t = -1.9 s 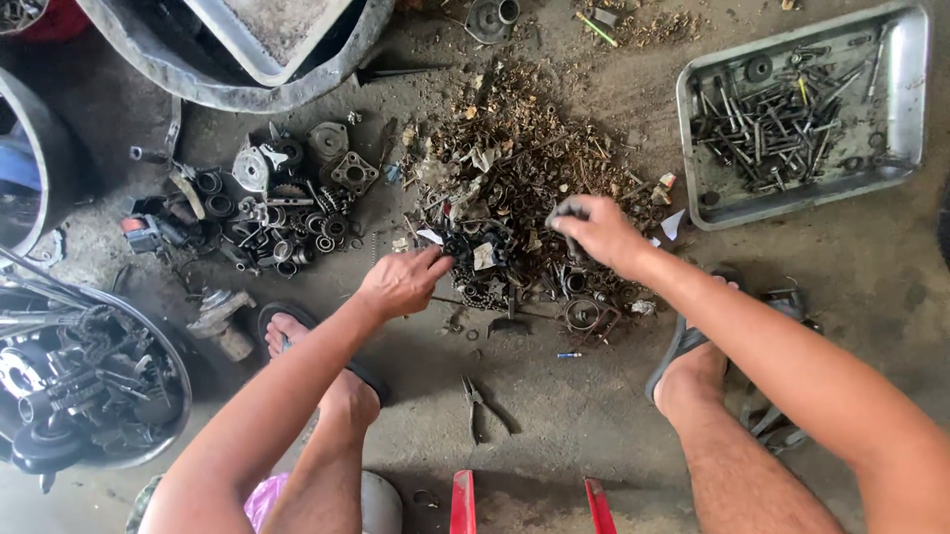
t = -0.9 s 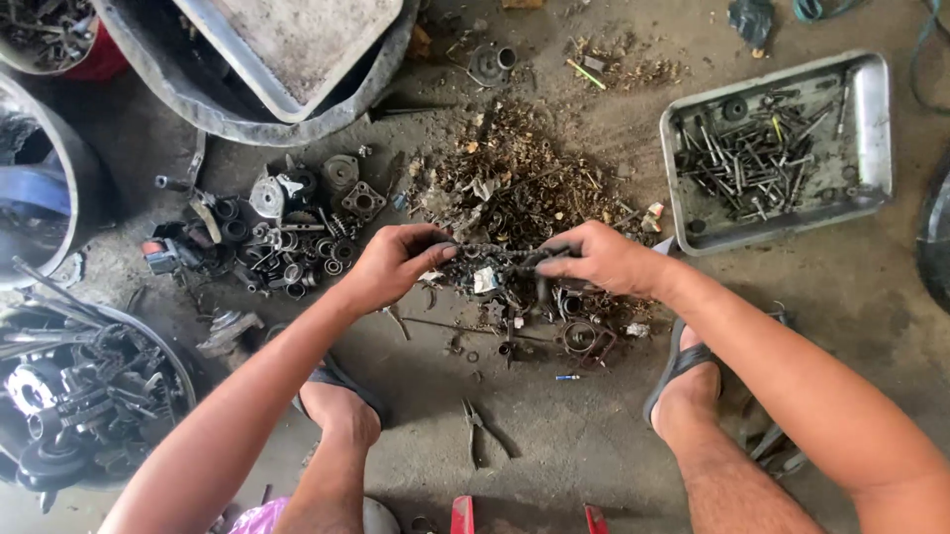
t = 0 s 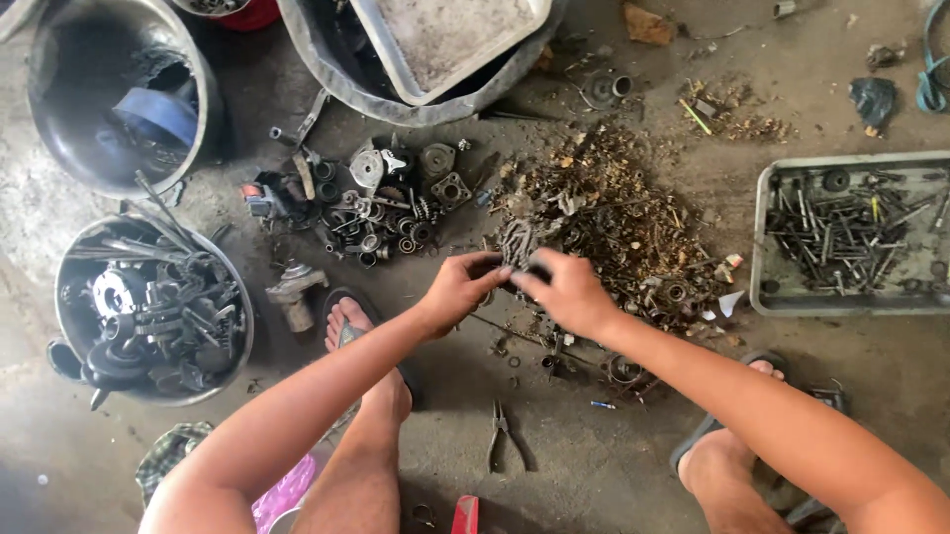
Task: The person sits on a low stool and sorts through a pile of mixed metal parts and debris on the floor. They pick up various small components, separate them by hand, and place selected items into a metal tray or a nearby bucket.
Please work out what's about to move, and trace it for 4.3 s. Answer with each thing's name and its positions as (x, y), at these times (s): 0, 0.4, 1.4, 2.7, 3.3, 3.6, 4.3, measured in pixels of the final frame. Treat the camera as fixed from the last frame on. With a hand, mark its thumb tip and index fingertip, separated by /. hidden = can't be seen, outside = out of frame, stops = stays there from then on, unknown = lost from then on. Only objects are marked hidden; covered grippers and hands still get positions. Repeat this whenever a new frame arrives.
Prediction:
dark metal chain: (514, 252) (385, 219) stops
square metal flange housing: hidden hidden hidden hidden hidden (642, 280) (455, 157)
left hand: (510, 272)/(506, 261) (359, 230)/(355, 227) (149, 89)/(154, 80) (586, 311)/(596, 307) (619, 306)/(632, 271) (631, 300)/(627, 277) (545, 240)/(552, 237)
right hand: (515, 282)/(521, 273) (517, 234)/(490, 261) (637, 277)/(638, 263) (674, 300)/(680, 270) (665, 300)/(685, 284) (661, 286)/(669, 280) (657, 323)/(663, 305)

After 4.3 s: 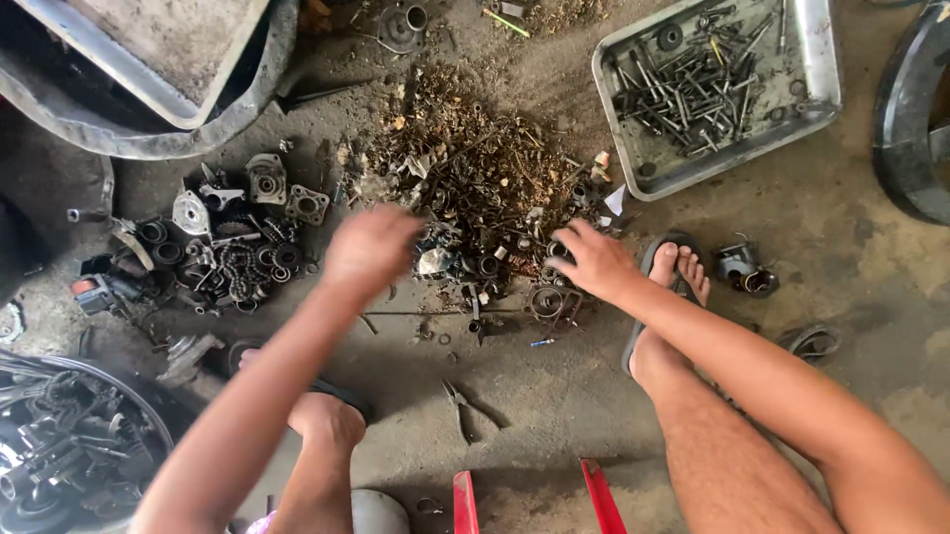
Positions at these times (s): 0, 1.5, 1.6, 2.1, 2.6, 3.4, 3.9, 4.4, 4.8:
round metal bearing: hidden hidden hidden hidden hidden hidden (487, 263) (459, 280) (483, 272)
small greasy metal fitting: hidden (517, 240) (516, 240) (527, 242) (490, 268) hidden hidden hidden hidden
left hand: (408, 229)/(415, 222) (507, 254)/(496, 232) (507, 251)/(498, 230) (522, 270)/(515, 245) (511, 271)/(504, 271) (301, 297)/(305, 307) (377, 250)/(442, 254) (414, 249)/(466, 246) (438, 275)/(454, 263)
right hand: (560, 258)/(559, 237) (537, 245)/(536, 228) (533, 249)/(534, 230) (538, 255)/(543, 231) (552, 246)/(565, 220) (551, 246)/(556, 230) (485, 264)/(474, 236) (466, 279)/(463, 258) (492, 273)/(484, 255)

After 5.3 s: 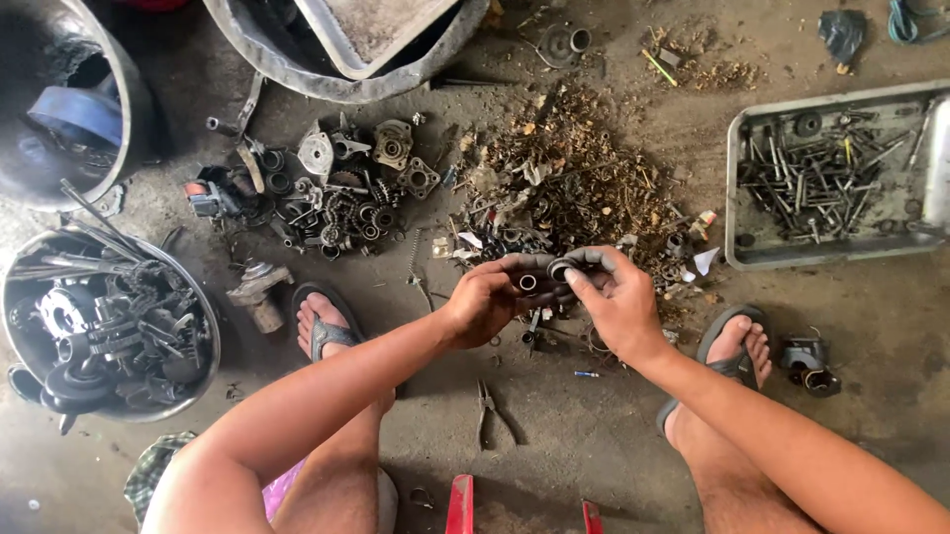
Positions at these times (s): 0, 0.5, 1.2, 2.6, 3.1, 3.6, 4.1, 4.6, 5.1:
small metal ring: (527, 282) (535, 279) (509, 275) hidden hidden hidden hidden hidden hidden
white paper scrap: hidden hidden hidden hidden hidden hidden (537, 319) (549, 330) (488, 333)
steel bolt: hidden hidden hidden hidden hidden (604, 283) (583, 288) hidden hidden
left hand: (518, 290)/(548, 258) (542, 293)/(551, 260) (548, 289)/(541, 268) (523, 298)/(538, 286) (485, 289)/(492, 254) (492, 284)/(494, 259) (542, 302)/(533, 278) (561, 319)/(557, 284) (488, 325)/(500, 312)
right hand: (573, 273)/(575, 258) (591, 271)/(596, 253) (574, 287)/(574, 265) (642, 282)/(643, 269) (614, 289)/(618, 265) (603, 298)/(599, 277) (592, 298)/(578, 288) (579, 292)/(575, 270) (785, 220)/(793, 231)

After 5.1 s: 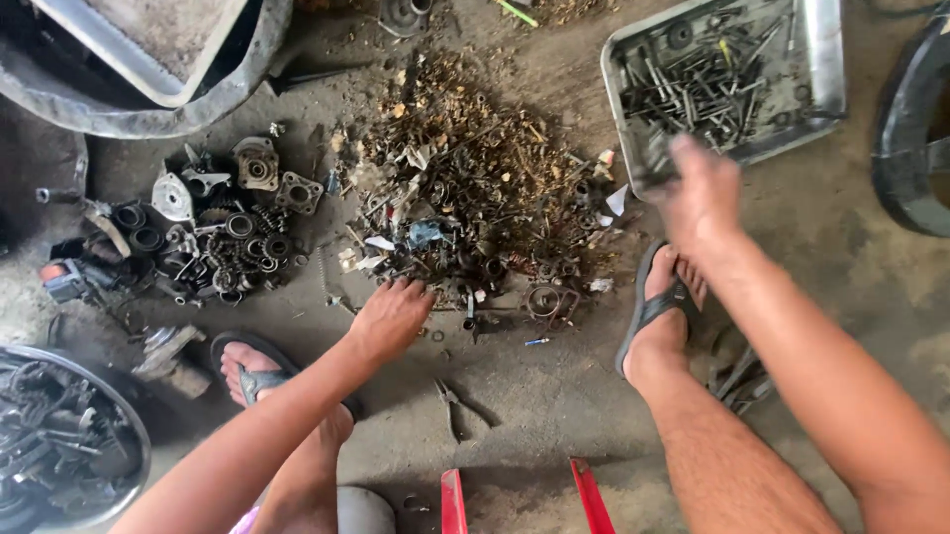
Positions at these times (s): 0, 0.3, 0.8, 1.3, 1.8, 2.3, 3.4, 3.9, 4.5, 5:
white paper scrap: (411, 331) (375, 343) stops
left hand: (414, 320)/(422, 303) (448, 272)/(461, 260) (422, 298)/(436, 285) (439, 301)/(425, 262) (452, 274)/(452, 278) (471, 254)/(465, 228) (304, 351)/(294, 357) (390, 305)/(397, 299) (405, 307)/(412, 290) (406, 314)/(397, 285)
right hand: (664, 137)/(677, 146) (587, 202)/(586, 191) (515, 247)/(510, 230) (520, 225)/(522, 229) (471, 295)/(466, 267) (472, 248)/(475, 232) (447, 247)/(452, 247) (465, 246)/(460, 242) (470, 244)/(462, 230) (464, 256)/(472, 245)

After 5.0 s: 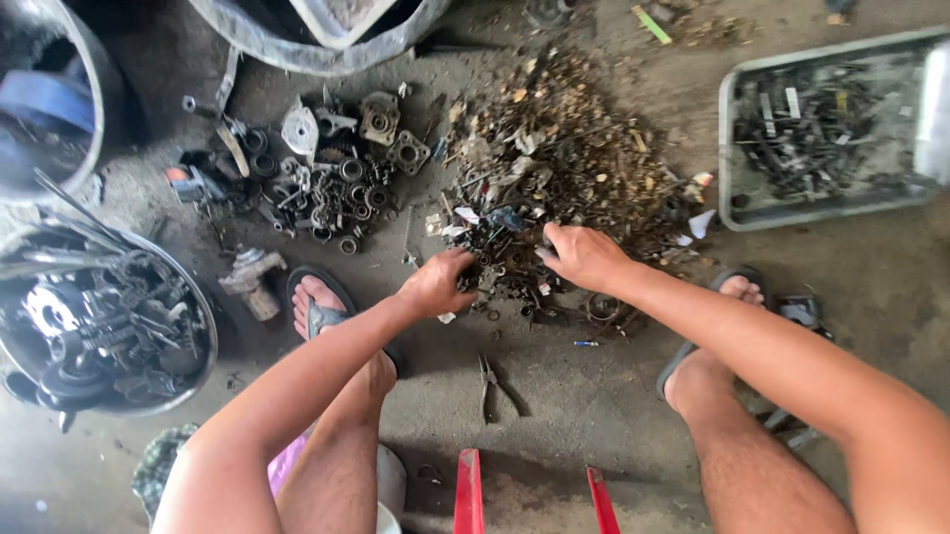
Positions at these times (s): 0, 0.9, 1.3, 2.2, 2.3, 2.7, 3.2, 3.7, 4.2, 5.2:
left hand: (475, 298)/(473, 269) outside outside/(633, 507) outside outside outside (676, 484)/(761, 498) (627, 513)/(628, 500) (548, 491)/(555, 468) (390, 344)/(375, 332)
right hand: (547, 255)/(555, 247) outside (894, 498)/(781, 461) (775, 406)/(721, 386) (789, 421)/(724, 403) (769, 401)/(711, 410) (756, 226)/(765, 220) (861, 89)/(870, 95) (731, 477)/(724, 403) (579, 242)/(574, 218)

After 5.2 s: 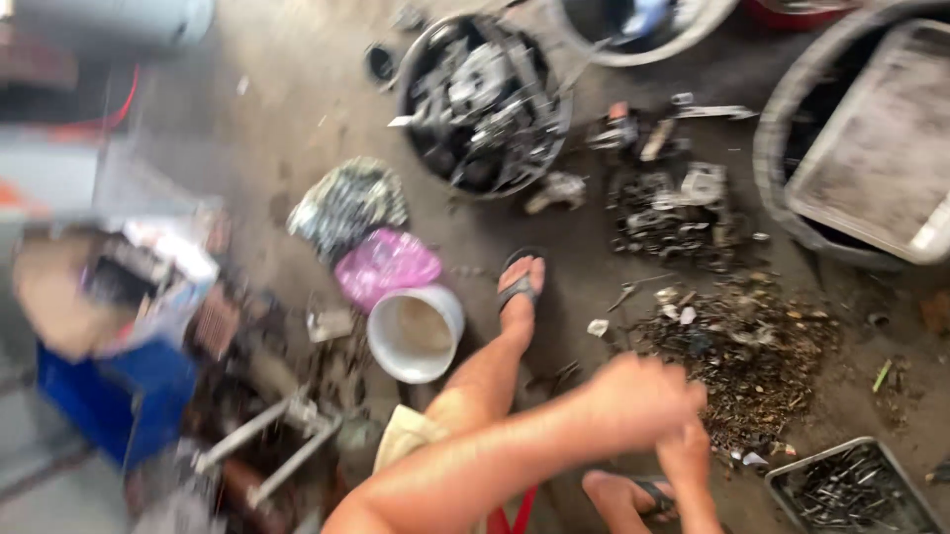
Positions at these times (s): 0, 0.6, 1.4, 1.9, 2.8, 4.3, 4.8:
checkered rag: (349, 208) (349, 208) (408, 174) (459, 188) (367, 110) hidden hidden
left hand: (667, 404)/(663, 391) (425, 281)/(413, 270) (387, 204)/(382, 204) (468, 180)/(449, 186) (362, 118)/(367, 121) unknown
right hand: (658, 422)/(668, 409) (608, 305)/(632, 311) (414, 188)/(420, 192) (483, 197)/(486, 203) (608, 37)/(609, 45) (332, 174)/(351, 181) outside

